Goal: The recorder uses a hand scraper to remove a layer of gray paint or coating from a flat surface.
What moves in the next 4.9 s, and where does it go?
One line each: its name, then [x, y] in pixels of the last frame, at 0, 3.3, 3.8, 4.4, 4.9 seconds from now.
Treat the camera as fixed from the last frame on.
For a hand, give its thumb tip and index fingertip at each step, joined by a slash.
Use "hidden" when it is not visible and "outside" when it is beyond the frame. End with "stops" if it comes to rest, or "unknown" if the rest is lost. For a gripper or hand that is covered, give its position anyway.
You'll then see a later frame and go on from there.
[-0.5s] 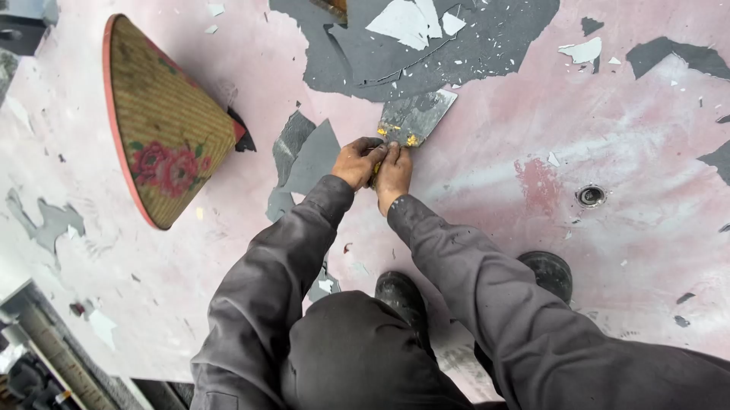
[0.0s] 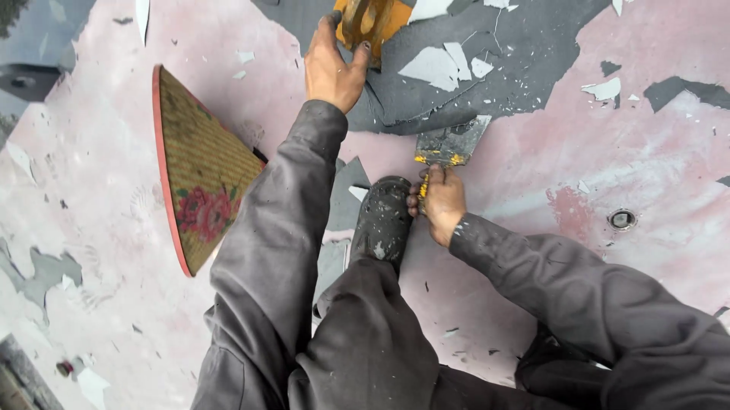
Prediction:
wide metal scraper with yellow handle: [447, 150] hidden hidden [590, 186] [561, 135]
rusty yellow metal bracket: [371, 20] [142, 164] stops
rusty yellow metal bracket: hidden outside outside outside [202, 108]
left hand: [364, 43]/[333, 9] outside unknown

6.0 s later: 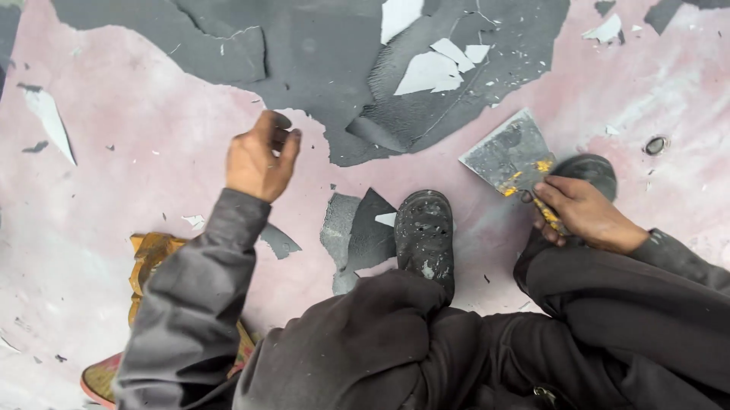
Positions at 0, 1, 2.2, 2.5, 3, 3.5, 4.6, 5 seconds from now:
wide metal scraper with yellow handle: [517, 167] [552, 131] [546, 82] [545, 83] [524, 29] [412, 77] [418, 117] [401, 122]
large wrinkled sheet of gray paint: [439, 85] [442, 95] [385, 61] [390, 72] [392, 76] [275, 81] hidden hidden
left hand: [295, 132]/[285, 124] [463, 137]/[457, 137] [484, 100]/[487, 65] [469, 96]/[472, 81] [458, 115]/[453, 112] [196, 68]/[189, 75] [404, 125]/[379, 104] [355, 127]/[346, 124]
right hand: [538, 186]/[527, 202] [567, 149]/[556, 169] [553, 93]/[545, 115] [550, 97]/[542, 119] [537, 47]/[540, 71] [440, 96]/[438, 115] [432, 135]/[440, 150] [422, 139]/[429, 154]

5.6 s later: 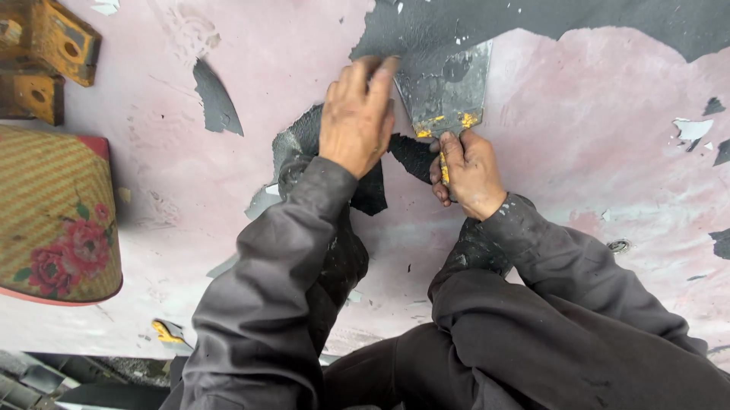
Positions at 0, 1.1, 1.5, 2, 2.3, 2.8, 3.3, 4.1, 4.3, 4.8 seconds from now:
wide metal scraper with yellow handle: [445, 105] [436, 86] [429, 97] [393, 84] [403, 145] [381, 93] [410, 82] [388, 30] [386, 52] [450, 138]
long gray paint flake: [439, 40] [432, 32] [391, 46] outside stops
left hand: [378, 97]/[380, 50] [420, 74]/[427, 89] [318, 50]/[333, 46] [336, 118]/[344, 151] [383, 165]/[402, 168] [351, 79]/[358, 89] [384, 64]/[386, 83] [373, 4]/[365, 36] outside/[364, 1] outside/[392, 5]
right hand: [443, 135]/[436, 152] [428, 107]/[416, 124] [429, 129]/[427, 140] [384, 118]/[377, 138] [408, 184]/[405, 192] [366, 138]/[364, 155] [399, 118]/[394, 137] [360, 51]/[340, 82] [377, 83]/[366, 99] [446, 190]/[434, 187]

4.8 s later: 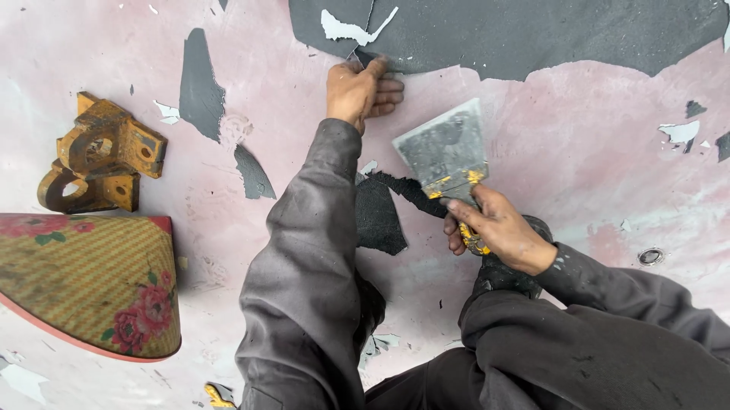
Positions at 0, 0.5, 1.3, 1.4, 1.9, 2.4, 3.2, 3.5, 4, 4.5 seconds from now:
wide metal scraper with yellow handle: [448, 162] [510, 145] [500, 116] [496, 125] outside [448, 119] [432, 101] [431, 84] [394, 107] [307, 35]
small dark pointed paint flake: [371, 59] [371, 123] stops
broad angular gray paint flake: hidden hidden hidden hidden hidden [320, 18] [320, 18] [320, 18] [314, 96] [255, 74]
left hand: [381, 57]/[385, 70] [356, 152]/[347, 172] [485, 117]/[489, 127] [479, 117]/[480, 113] outside [425, 103]/[430, 112] [412, 94]/[412, 99] [417, 70]/[419, 77] [376, 102]/[373, 106] [282, 34]/[297, 34]
right hand: [452, 205]/[443, 206] [525, 178]/[497, 184] [505, 163]/[499, 180] [508, 148]/[497, 163] [452, 17]/[452, 45] [445, 151]/[444, 166] [437, 132]/[436, 149] [442, 110]/[441, 127] [406, 145]/[406, 157] [320, 67]/[330, 87]

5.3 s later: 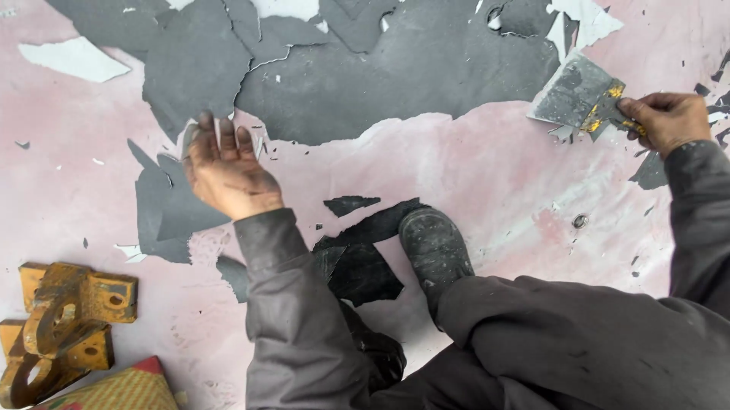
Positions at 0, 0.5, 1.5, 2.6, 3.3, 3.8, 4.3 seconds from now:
wide metal scraper with yellow handle: [585, 100] [526, 100] [552, 90] [537, 123] [540, 109] [512, 113] [457, 126]
small gray paint chip: [190, 137] [262, 118] [263, 64] [195, 142] [305, 52] [284, 38] [117, 115]
left hand: [193, 138]/[192, 128] [271, 117]/[263, 110] [263, 65]/[260, 67] [198, 136]/[206, 140] [301, 43]/[303, 54] [286, 22]/[290, 47] [107, 102]/[137, 121]
right hand: [625, 101]/[626, 107] [570, 89]/[586, 83] [579, 99]/[581, 110] [572, 132]/[578, 140] [567, 121]/[568, 134] [544, 123]/[546, 135] [493, 128]/[498, 130]

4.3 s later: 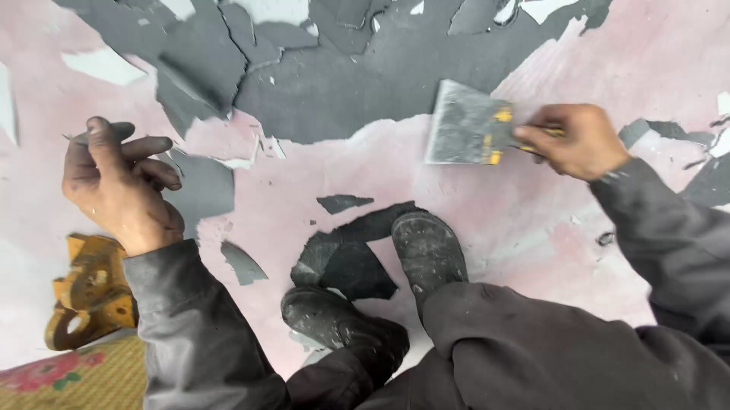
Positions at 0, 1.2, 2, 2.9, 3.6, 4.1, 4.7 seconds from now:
wide metal scraper with yellow handle: [477, 129] [498, 139] [492, 171] [415, 151] [405, 164] [343, 149] [362, 176]
small gray paint chip: [105, 133] [264, 117] hidden hidden hidden hidden hidden
left hand: [92, 123]/[128, 135] [261, 107]/[280, 120] [425, 170]/[436, 161] [408, 150]/[411, 148] [388, 155]/[392, 155] [324, 148]/[336, 153] [347, 170]/[346, 170]
right hand: [517, 134]/[526, 135] [513, 162]/[506, 170] [528, 196]/[516, 203] [433, 181]/[427, 189] [414, 193]/[413, 205] [365, 179]/[371, 194] [368, 208]/[374, 225]

